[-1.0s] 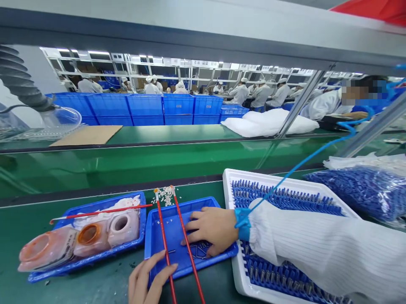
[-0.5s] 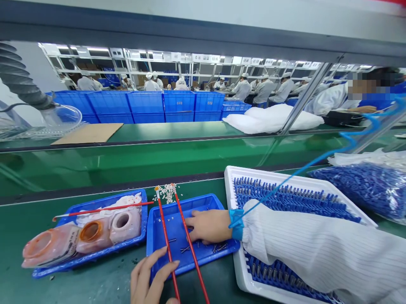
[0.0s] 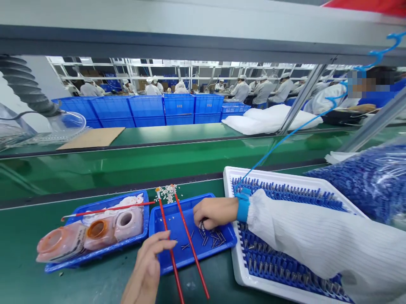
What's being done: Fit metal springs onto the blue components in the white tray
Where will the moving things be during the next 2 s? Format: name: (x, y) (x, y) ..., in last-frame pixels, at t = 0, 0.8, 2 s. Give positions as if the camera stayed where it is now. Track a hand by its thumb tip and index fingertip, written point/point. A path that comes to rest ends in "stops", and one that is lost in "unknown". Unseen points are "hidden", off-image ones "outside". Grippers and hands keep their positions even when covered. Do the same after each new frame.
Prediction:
bunch of small metal springs: (203, 228) (188, 207) (235, 276)
left hand: (160, 241)/(177, 240) (185, 183)/(190, 180) (221, 225)/(246, 270)
right hand: (206, 226)/(202, 231) (195, 206)/(186, 210) (267, 230)/(254, 233)

